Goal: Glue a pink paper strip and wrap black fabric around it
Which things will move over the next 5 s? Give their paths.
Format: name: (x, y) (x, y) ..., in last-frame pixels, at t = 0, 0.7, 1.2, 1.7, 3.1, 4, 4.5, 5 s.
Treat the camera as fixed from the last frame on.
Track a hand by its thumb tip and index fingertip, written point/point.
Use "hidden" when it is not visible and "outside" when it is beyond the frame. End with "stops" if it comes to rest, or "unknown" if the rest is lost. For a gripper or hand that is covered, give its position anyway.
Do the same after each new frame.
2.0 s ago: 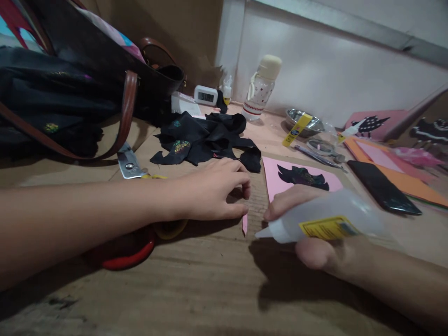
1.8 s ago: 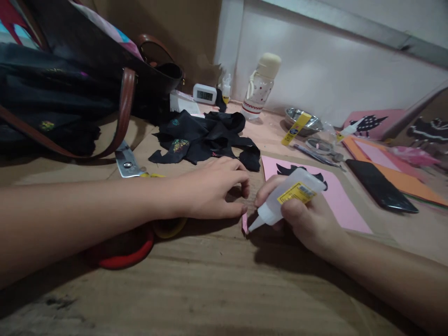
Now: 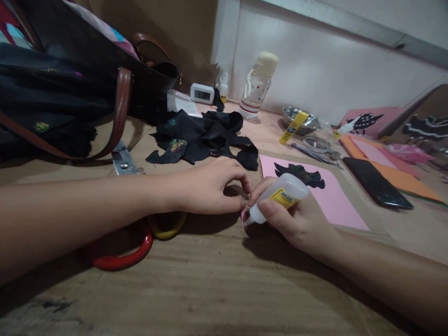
clear glue bottle with yellow label: (279, 197) (280, 197) (283, 199) (281, 197) (283, 202) (291, 208) outside (306, 122)
left hand: (243, 204)/(247, 196) (239, 210)/(246, 199) (238, 212)/(245, 199) (237, 211)/(246, 199) (240, 212)/(248, 198) (240, 213)/(246, 199) (237, 214)/(247, 201) (244, 217)/(248, 200)
right hand: (249, 202)/(254, 211) (249, 201)/(256, 213) (254, 203)/(256, 215) (251, 201)/(257, 215) (250, 206)/(262, 221) (266, 216)/(260, 226) (365, 108)/(377, 54) unknown

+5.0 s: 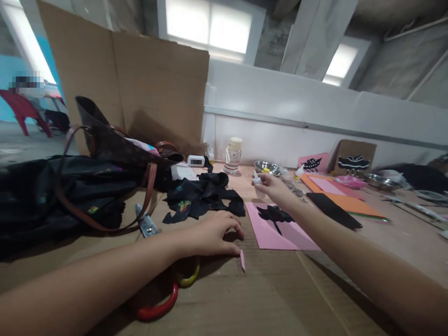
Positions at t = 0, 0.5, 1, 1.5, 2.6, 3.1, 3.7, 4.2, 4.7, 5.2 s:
clear glue bottle with yellow label: (265, 180) (254, 183) stops
small pink paper strip: (242, 260) (238, 255) (238, 252) (238, 253) (238, 256) (236, 254) stops
left hand: (241, 256)/(242, 241) (237, 253)/(242, 240) (236, 248)/(241, 235) (236, 247)/(239, 237) (232, 220)/(235, 221) (224, 238)/(236, 245) (224, 241)/(233, 250) (223, 242)/(231, 249) (223, 243)/(231, 251) (223, 238)/(233, 248)

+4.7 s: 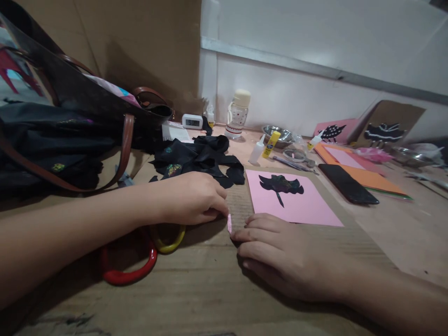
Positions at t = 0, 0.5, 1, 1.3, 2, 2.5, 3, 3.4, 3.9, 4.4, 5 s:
black fabric scrap with glitter pattern: (171, 170) (171, 170) (171, 170) (171, 170) (167, 154) (240, 238) (241, 255) (239, 238) (242, 229) (238, 226) (235, 225)
pink sheet with black fabric flower: (288, 196) (288, 196) (288, 196) (307, 198) (319, 196) (315, 196) stops
left hand: (215, 212)/(224, 220) (216, 207)/(226, 217) (225, 175)/(214, 182) (186, 151)/(173, 159) (182, 149)/(173, 156) (245, 233)/(254, 205) (217, 268)/(228, 258) (219, 261)/(237, 261) (234, 250)/(243, 248) (234, 253)/(239, 248) (232, 254)/(238, 245)
right hand: (243, 257)/(241, 260) (251, 269)/(247, 279) (250, 238)/(239, 197) (254, 228)/(247, 191) (267, 197)/(261, 178) (274, 220)/(253, 162) (244, 242)/(240, 243) (238, 221)/(229, 225) (239, 215)/(236, 220) (233, 212)/(236, 217) (234, 209)/(236, 213)

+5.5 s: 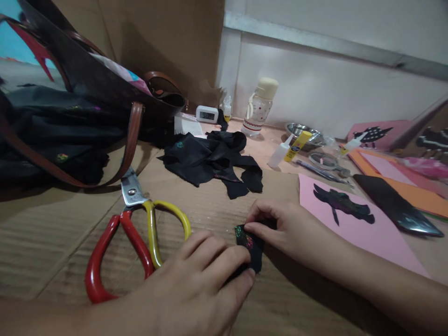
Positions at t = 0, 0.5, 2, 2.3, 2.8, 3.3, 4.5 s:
left hand: (243, 290)/(252, 277) (246, 294)/(256, 275) (249, 312)/(255, 275) (251, 312)/(255, 276) (250, 309)/(256, 273) (250, 315)/(257, 277) (251, 310)/(258, 286)
right hand: (246, 225)/(247, 230) (260, 239)/(255, 241) (261, 266)/(240, 240) (257, 256)/(238, 228) (262, 260)/(250, 247) (270, 274)/(260, 263) (257, 266)/(246, 254)

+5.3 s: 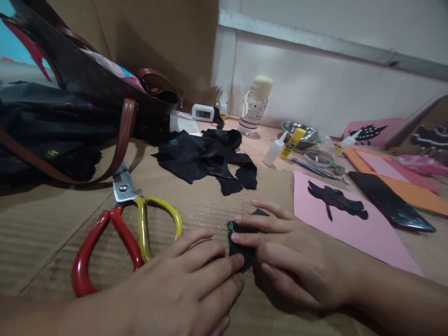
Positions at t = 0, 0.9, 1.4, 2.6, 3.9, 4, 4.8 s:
right hand: (262, 260)/(249, 262) (263, 261)/(247, 260) (265, 259)/(258, 266) (254, 239)/(237, 233) (258, 259)/(245, 255) (256, 248)/(243, 247) (257, 264)/(249, 260)

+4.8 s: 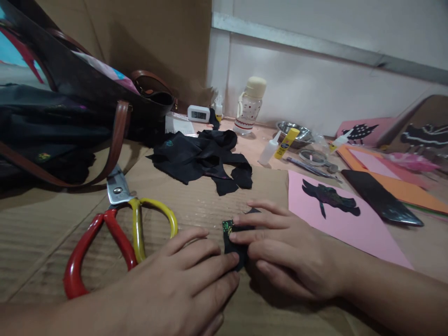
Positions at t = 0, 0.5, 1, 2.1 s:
right hand: (251, 262)/(244, 258) (252, 261)/(242, 256) (251, 256)/(240, 251) (249, 249)/(239, 247)

